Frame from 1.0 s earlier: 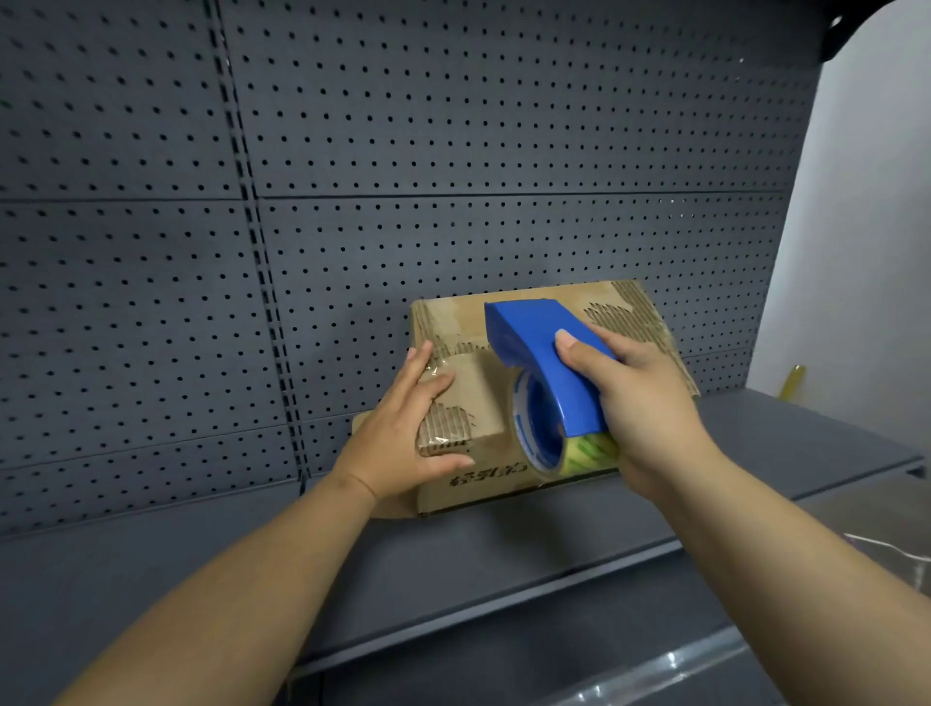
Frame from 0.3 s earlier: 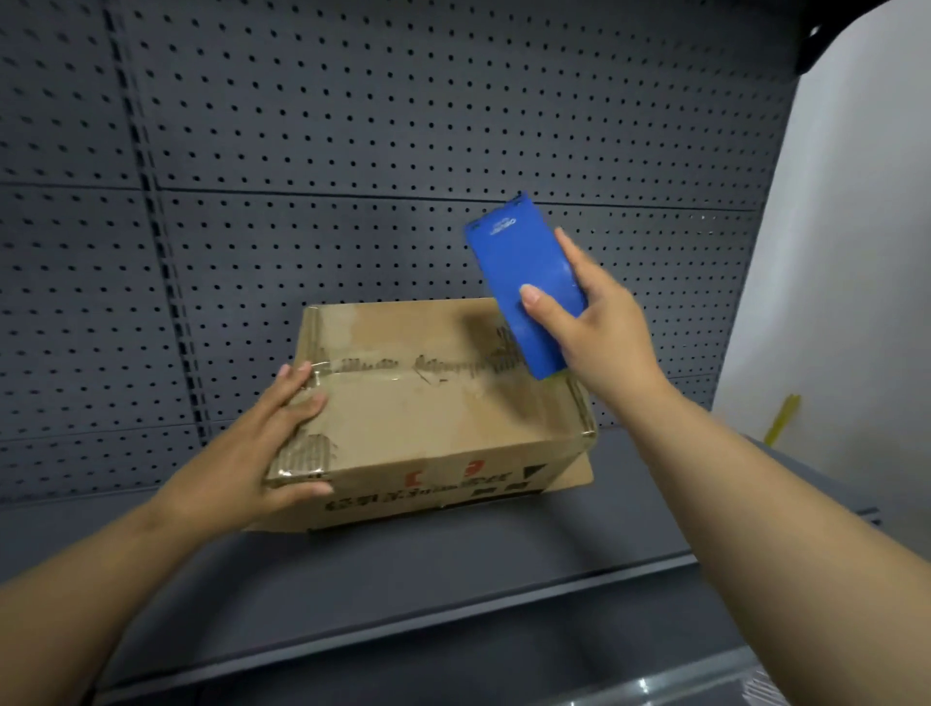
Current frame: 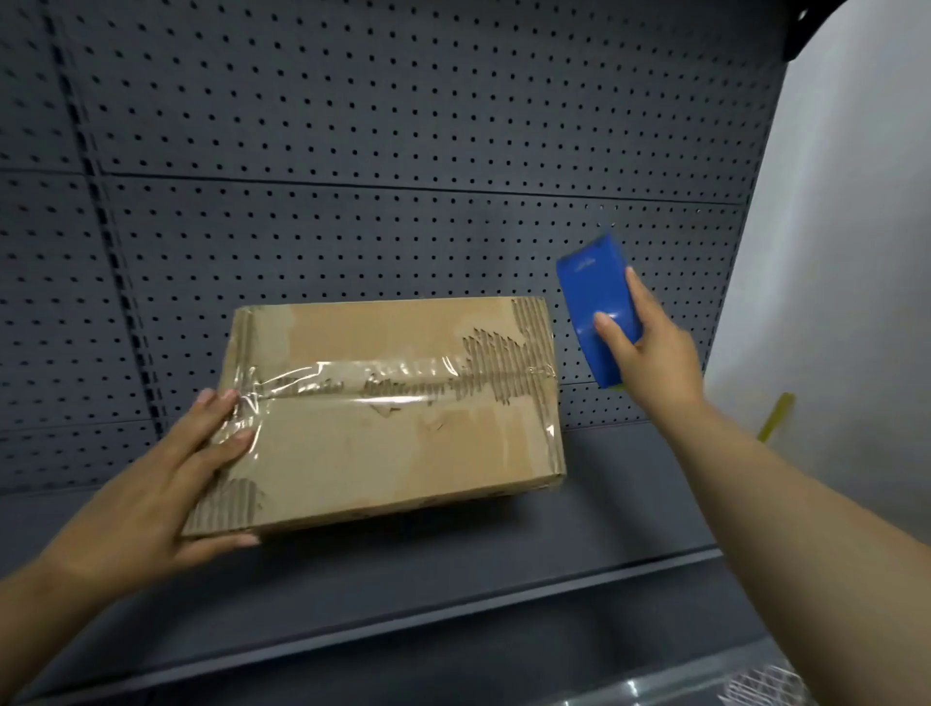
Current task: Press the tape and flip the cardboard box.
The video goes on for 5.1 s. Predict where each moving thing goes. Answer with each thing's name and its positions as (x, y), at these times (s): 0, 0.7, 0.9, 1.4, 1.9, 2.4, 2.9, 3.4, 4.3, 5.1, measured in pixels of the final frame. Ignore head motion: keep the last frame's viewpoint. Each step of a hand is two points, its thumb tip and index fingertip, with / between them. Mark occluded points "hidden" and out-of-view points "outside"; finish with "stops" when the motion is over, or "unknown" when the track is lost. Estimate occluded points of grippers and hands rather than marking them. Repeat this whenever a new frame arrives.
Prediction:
brown cardboard box: (390, 413) (377, 447) (371, 445) (386, 421) (397, 428) (372, 481) (374, 498) (372, 498) (376, 493) (367, 491)
blue tape dispenser: (598, 309) (602, 438) (585, 440) (600, 460) stops
left hand: (262, 527)/(252, 418) (241, 578)/(231, 474) (236, 574)/(224, 475) (250, 554)/(256, 440) (210, 399)/(258, 407) (158, 449)/(249, 446) (126, 488)/(227, 470) (111, 498)/(204, 481) (364, 535)/(358, 452) (338, 506)/(354, 450)
right hand: (599, 311)/(630, 263) (594, 436)/(594, 401) (583, 437)/(582, 407) (586, 317)/(563, 324) (547, 328)/(565, 306) (538, 385)/(540, 351) (550, 435)/(552, 396) (541, 434)/(564, 413) (537, 434)/(545, 409) (389, 486)/(412, 419)

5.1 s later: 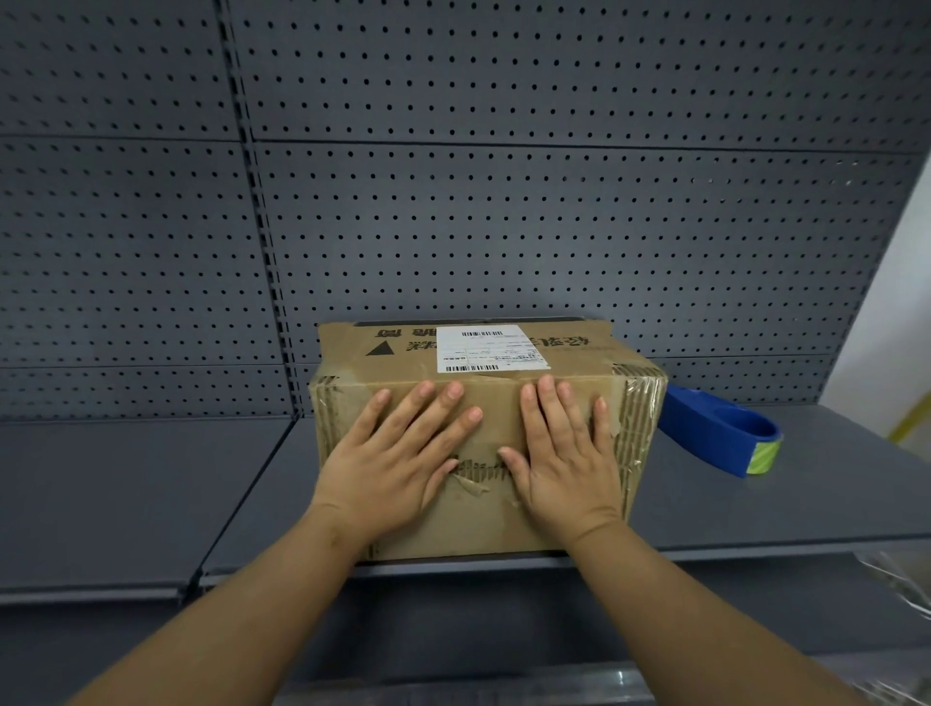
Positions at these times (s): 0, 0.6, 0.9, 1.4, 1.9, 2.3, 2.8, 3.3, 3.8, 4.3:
brown cardboard box: (486, 437) (482, 442) (477, 443) (477, 446) (471, 446) (438, 350) (422, 397) (429, 394) (427, 384) (428, 384)
left hand: (457, 449)/(475, 398) (278, 400)/(244, 370) (295, 378)/(362, 394) (310, 382)/(361, 391) (270, 316)/(347, 367) (252, 269)/(304, 316) (211, 369)/(292, 384) (250, 366)/(316, 374) (293, 267)/(270, 247) (281, 277)/(275, 261)
right hand: (505, 434)/(533, 372) (679, 388)/(679, 371) (680, 383)/(631, 393) (653, 392)/(606, 403) (640, 283)/(591, 363) (578, 331)/(590, 280) (579, 327)/(558, 364) (568, 347)/(564, 380) (524, 298)/(579, 251) (517, 319)/(604, 244)

